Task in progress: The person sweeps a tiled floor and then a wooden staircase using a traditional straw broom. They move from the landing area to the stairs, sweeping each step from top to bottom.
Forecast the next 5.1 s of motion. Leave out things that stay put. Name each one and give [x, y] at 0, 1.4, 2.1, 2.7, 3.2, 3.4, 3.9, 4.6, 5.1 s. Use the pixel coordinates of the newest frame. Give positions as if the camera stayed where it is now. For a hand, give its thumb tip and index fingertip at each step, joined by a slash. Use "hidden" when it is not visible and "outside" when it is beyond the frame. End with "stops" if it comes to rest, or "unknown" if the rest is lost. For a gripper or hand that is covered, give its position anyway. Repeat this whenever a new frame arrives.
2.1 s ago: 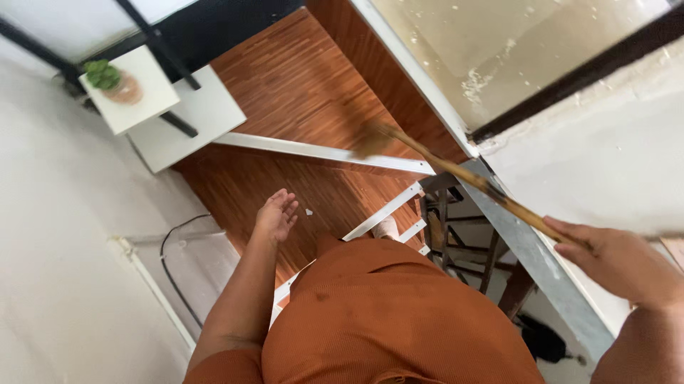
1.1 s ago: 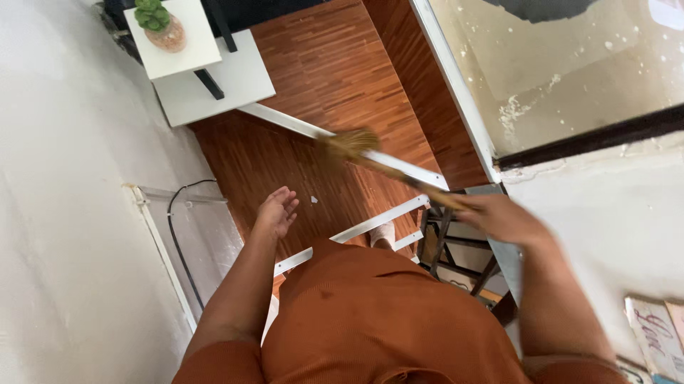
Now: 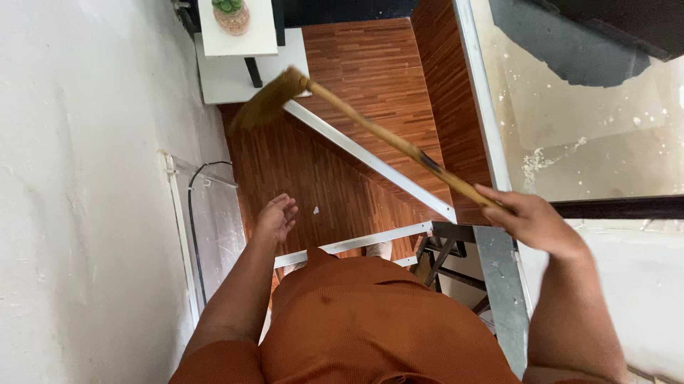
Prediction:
straw broom with bamboo handle: [369, 126] [295, 160] [317, 152] [310, 177] [304, 240] [303, 219] [309, 257] [325, 297] [341, 276]
left hand: [287, 198]/[288, 195] [207, 291]/[180, 291] [206, 282]/[178, 285] [256, 288]/[235, 288] [280, 289]/[266, 278] [270, 283]/[253, 276] [268, 284]/[241, 278] [265, 301]/[251, 291] [262, 300]/[246, 293]
right hand: [479, 211]/[472, 189] [389, 186]/[373, 168] [383, 194]/[372, 180] [365, 234]/[362, 214] [356, 270]/[340, 253] [365, 267]/[360, 244] [382, 297]/[373, 274] [399, 316]/[381, 301] [423, 325]/[411, 303]

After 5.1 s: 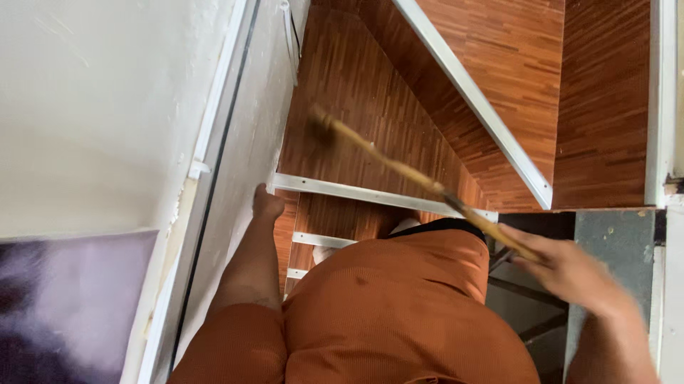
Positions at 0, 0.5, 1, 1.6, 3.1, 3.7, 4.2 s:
straw broom with bamboo handle: [406, 171] [437, 167] [476, 185] [627, 219] [521, 219] [501, 152] [479, 120]
left hand: [279, 197]/[262, 183] [288, 206]/[271, 186] [471, 195]/[478, 186] [503, 207]/[521, 189] [366, 184]/[366, 171] [330, 168]/[324, 153] [318, 189]/[307, 177]
right hand: [513, 269]/[502, 235] [532, 257]/[523, 219] [589, 245]/[546, 225] [663, 263]/[645, 274] [519, 232]/[518, 249] [504, 167]/[499, 173] [489, 124]/[486, 135]

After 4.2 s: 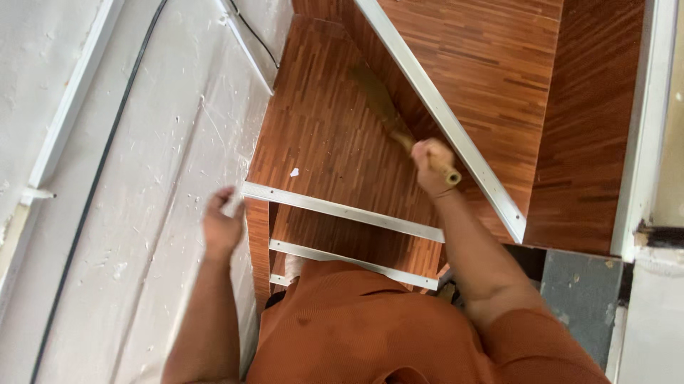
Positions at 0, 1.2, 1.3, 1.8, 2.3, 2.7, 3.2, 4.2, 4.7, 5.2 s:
straw broom with bamboo handle: [408, 143] [439, 157] [477, 199] [394, 138] [424, 177] [381, 127] [343, 86] [333, 44] [361, 135] [343, 123]
left hand: [243, 204]/[232, 191] [275, 199]/[271, 186] [277, 194]/[274, 181] [272, 191]/[269, 178] [199, 150]/[190, 131] [169, 141]/[170, 145] [182, 130]/[174, 124] [184, 128]/[176, 122] [281, 158]/[282, 129] [354, 148]/[366, 140]
right hand: [418, 148]/[418, 159] [496, 154]/[490, 167] [531, 171]/[525, 195] [416, 126]/[416, 145] [436, 146]/[442, 154] [387, 100]/[389, 121] [352, 66]/[356, 81] [342, 53]/[346, 70] [387, 167]/[383, 164] [415, 223]/[406, 199]

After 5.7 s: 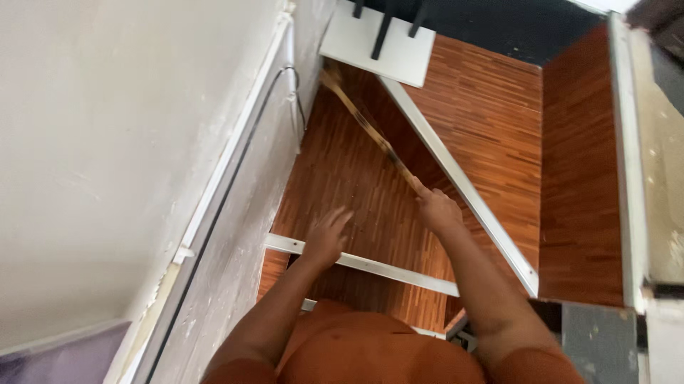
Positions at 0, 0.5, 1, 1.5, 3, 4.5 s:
straw broom with bamboo handle: [371, 130] [388, 129] [391, 119] [433, 170] [448, 292] [437, 259]
left hand: [344, 237]/[350, 213] [323, 234]/[320, 205] [327, 244]/[321, 222] [306, 268]/[297, 251] [459, 318]/[464, 313] [236, 295]/[222, 290]
right hand: [418, 202]/[414, 180] [437, 197]/[435, 177] [438, 189]/[435, 174] [513, 232]/[501, 217] outside/[548, 373] [458, 234]/[460, 253]

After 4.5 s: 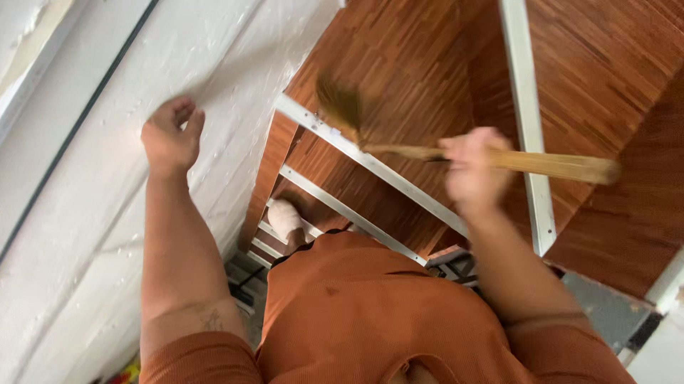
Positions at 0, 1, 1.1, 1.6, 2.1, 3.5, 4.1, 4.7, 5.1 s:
straw broom with bamboo handle: [438, 154] [371, 185] [363, 196] [308, 212] [335, 251] [399, 349] [401, 327] [391, 192] [360, 116]
small white scrap: hidden hidden [308, 142] [309, 159] stops
left hand: [200, 112]/[188, 103] [217, 124]/[196, 106] [219, 131]/[195, 111] [229, 164]/[215, 144] [282, 202]/[286, 179] [326, 224]/[334, 203] [309, 221]/[314, 199] [270, 209]/[271, 189] [250, 215]/[248, 198]
right hand: [480, 131]/[471, 156] [392, 207]/[393, 216] [387, 222]/[388, 230] [318, 233]/[324, 237] [339, 266]/[341, 270] outside/[406, 379] [396, 348]/[397, 352] [400, 207]/[403, 206] [372, 113]/[373, 126]

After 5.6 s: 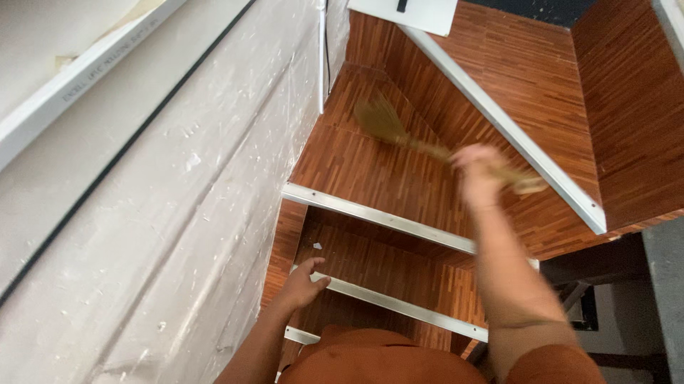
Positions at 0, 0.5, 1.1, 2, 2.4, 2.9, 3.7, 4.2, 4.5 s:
straw broom with bamboo handle: [440, 154] [500, 171] [505, 226] [527, 297] [499, 299] [493, 291] [626, 361] [618, 352] [524, 312]
left hand: [328, 280]/[320, 260] [327, 306]/[315, 287] [337, 326]/[320, 306] [376, 273]/[377, 253] [366, 269]/[370, 251] [360, 266]/[363, 250] [390, 278]/[393, 259] [392, 286]/[393, 267] [387, 285]/[386, 265]
right hand: [503, 142]/[469, 158] [533, 171]/[532, 185] [561, 244]/[551, 251] [545, 315]/[539, 334] [479, 319]/[484, 342] [472, 320]/[486, 348] [595, 383]/outside [601, 364]/outside [590, 364]/[565, 366]

